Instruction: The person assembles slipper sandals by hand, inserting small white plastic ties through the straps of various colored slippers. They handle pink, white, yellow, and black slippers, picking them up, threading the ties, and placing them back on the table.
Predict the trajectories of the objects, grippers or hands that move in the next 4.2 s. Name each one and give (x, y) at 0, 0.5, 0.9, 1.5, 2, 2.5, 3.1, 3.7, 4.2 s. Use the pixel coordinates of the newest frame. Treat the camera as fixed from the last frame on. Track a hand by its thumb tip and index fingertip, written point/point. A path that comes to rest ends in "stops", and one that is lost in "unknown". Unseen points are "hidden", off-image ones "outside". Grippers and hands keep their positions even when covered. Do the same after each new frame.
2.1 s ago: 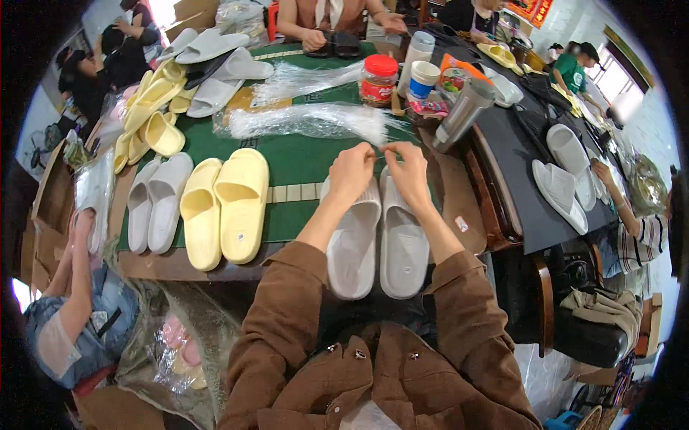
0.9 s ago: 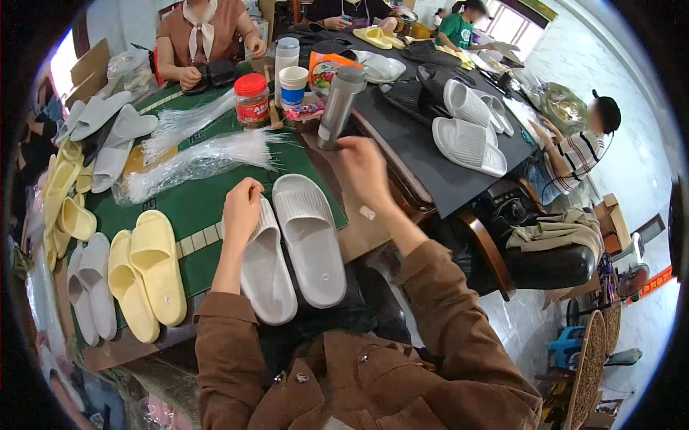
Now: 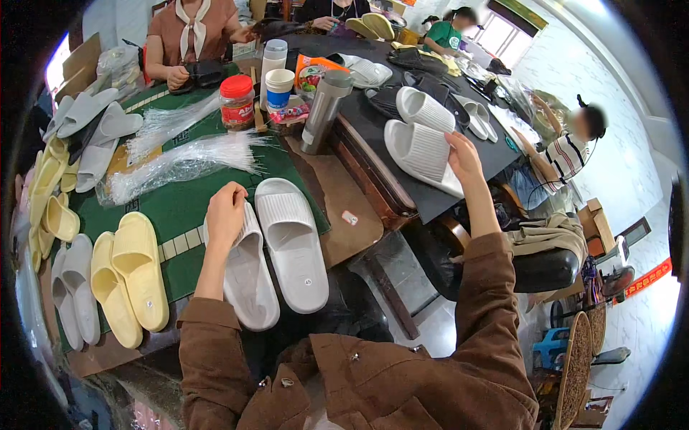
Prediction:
pair of gray slippers: (271, 250) (271, 250) (271, 250) (267, 247) (271, 245) (98, 265) (75, 291) (66, 295) (66, 295)
pair of gray slippers: (426, 142) (406, 158) (407, 161) (405, 161) (382, 186) (308, 230) (230, 252) (236, 250) (236, 250)
thin white plastic tie: hidden hidden hidden hidden hidden hidden hidden (266, 169) (290, 161)
left hand: (241, 191)/(242, 194) (242, 189)/(242, 190) (247, 216)/(250, 205) (292, 263)/(284, 233) (279, 254)/(269, 229) (102, 276)/(94, 254) (73, 291)/(60, 283) unknown
right hand: (447, 133)/(443, 128) (433, 150)/(430, 141) (418, 154)/(416, 150) (414, 155)/(418, 151) (401, 177)/(402, 173) (325, 219)/(332, 216) (232, 240)/(239, 233) (275, 173)/(274, 170) (278, 164)/(281, 166)

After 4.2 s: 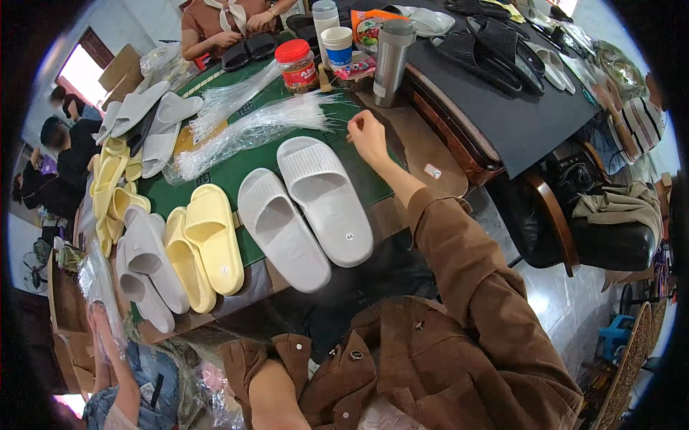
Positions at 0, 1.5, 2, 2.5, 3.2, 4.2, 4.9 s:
thin white plastic tie: (344, 123) (475, 111) (324, 155) (275, 156) (347, 179) (306, 219) hidden
right hand: (333, 128)/(336, 129) (521, 67)/(507, 62) (355, 75)/(334, 67) (295, 126)/(292, 124) (389, 118)/(384, 112) (319, 211)/(310, 195) (306, 199)/(311, 197)

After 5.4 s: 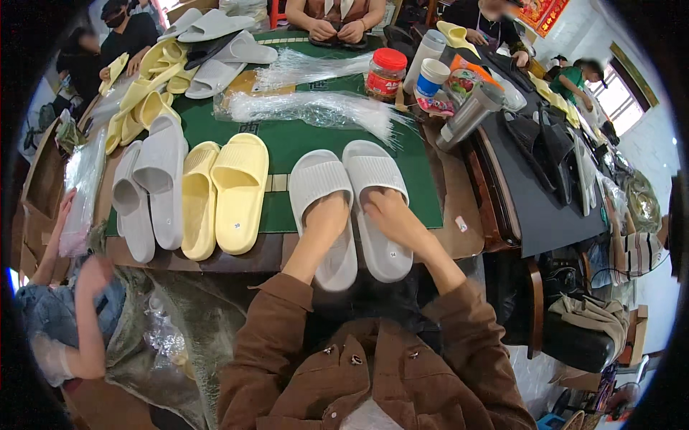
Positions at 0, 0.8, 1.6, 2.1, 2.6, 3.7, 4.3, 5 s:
left hand: (341, 198)/(338, 193) (340, 204)/(337, 200) (332, 213)/(332, 196) (324, 233)/(333, 207) (317, 236)/(325, 221) (353, 164)/(354, 156) (374, 198)/(372, 181) (362, 235)/(376, 202)
right hand: (370, 208)/(370, 199) (349, 152)/(360, 149) (359, 136)/(347, 133) (355, 140)/(344, 137) (355, 140)/(345, 137) (356, 130)/(345, 135) (515, 149)/(505, 145) (498, 123)/(492, 132)

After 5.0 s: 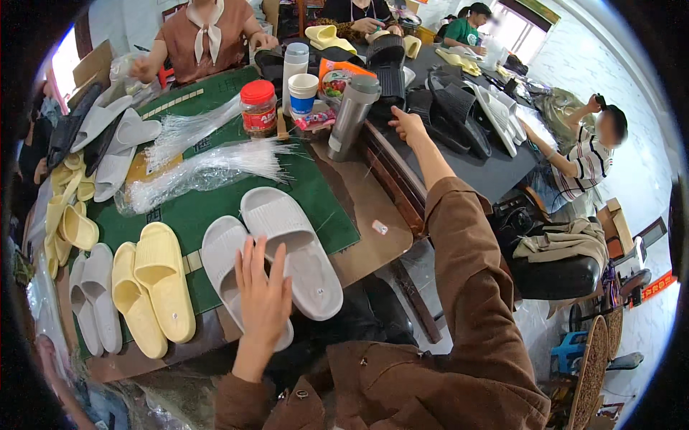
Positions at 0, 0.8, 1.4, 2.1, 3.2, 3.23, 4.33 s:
pair of gray slippers: (271, 263) (267, 262) (242, 260) (97, 296) (67, 322) stops
pair of black slippers: (388, 73) (467, 75) (329, 197) (294, 236) (267, 257) (265, 257) (266, 280)
left hand: (284, 281)/(281, 248) (307, 263)/(277, 251) (252, 243)/(250, 236) (95, 294)/(90, 282) (160, 280)/(140, 262) (173, 276)/(151, 257) (234, 251)/(242, 219)
right hand: (392, 107)/(389, 117) (493, 151)/(485, 153) (409, 214)/(401, 213) (377, 219)/(366, 223) (351, 222)/(344, 214) (349, 223)/(341, 215) (272, 204)/(271, 195)

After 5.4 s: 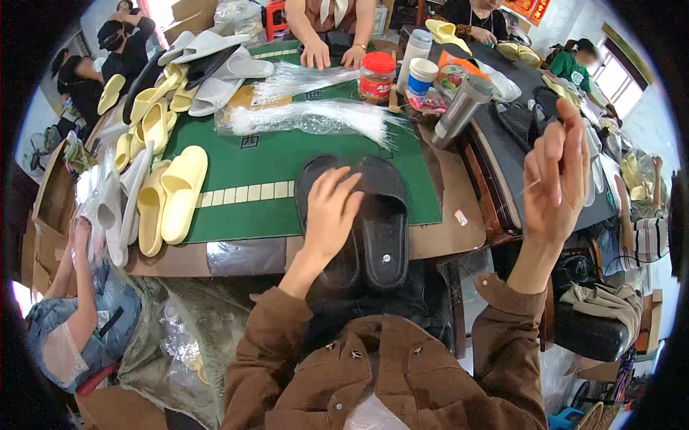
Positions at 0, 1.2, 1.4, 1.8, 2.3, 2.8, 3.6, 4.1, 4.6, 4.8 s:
thin white plastic tie: (530, 187) (372, 248) (370, 231) (366, 197) (360, 155) (340, 146) (343, 156) (352, 145) stops
left hand: (355, 194)/(356, 177) (355, 243)/(350, 227) (370, 238)/(344, 198) (373, 221)/(346, 195) (368, 211)/(349, 203) (370, 211)/(352, 205) (333, 162)/(332, 150) (345, 145)/(348, 147) stops
right hand: (580, 132)/(552, 96) (395, 240)/(394, 237) (377, 216)/(378, 207) (367, 204)/(371, 210) (388, 166)/(386, 165) (348, 140)/(347, 141) (347, 144)/(347, 147) (364, 134)/(361, 127) (361, 137)/(355, 134) (358, 141)/(352, 139)

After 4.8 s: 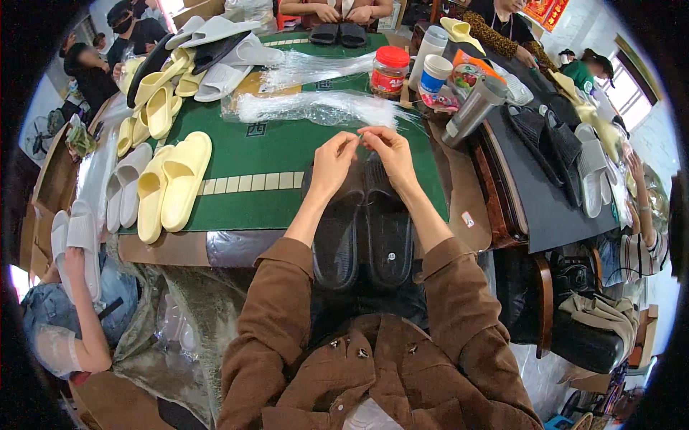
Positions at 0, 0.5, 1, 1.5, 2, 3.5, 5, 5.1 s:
pair of black slippers: (362, 221) (362, 221) (362, 221) (362, 221) (362, 221) (362, 221) (334, 217) (328, 215)
pair of black slippers: (549, 146) (549, 146) (549, 146) (549, 146) (549, 146) (555, 151) (462, 211) (452, 215)
left hand: (355, 141)/(358, 143) (353, 141)/(355, 143) (353, 142)/(356, 145) (355, 142)/(356, 146) (351, 146)/(351, 149) (347, 150)/(350, 132) (354, 226)/(345, 200) (345, 224)/(336, 199)
right hand: (367, 135)/(360, 132) (367, 135)/(360, 133) (368, 135)/(359, 134) (366, 137)/(361, 137) (359, 142)/(358, 143) (563, 191)/(563, 186) (499, 197)/(497, 188) (485, 203)/(485, 195)

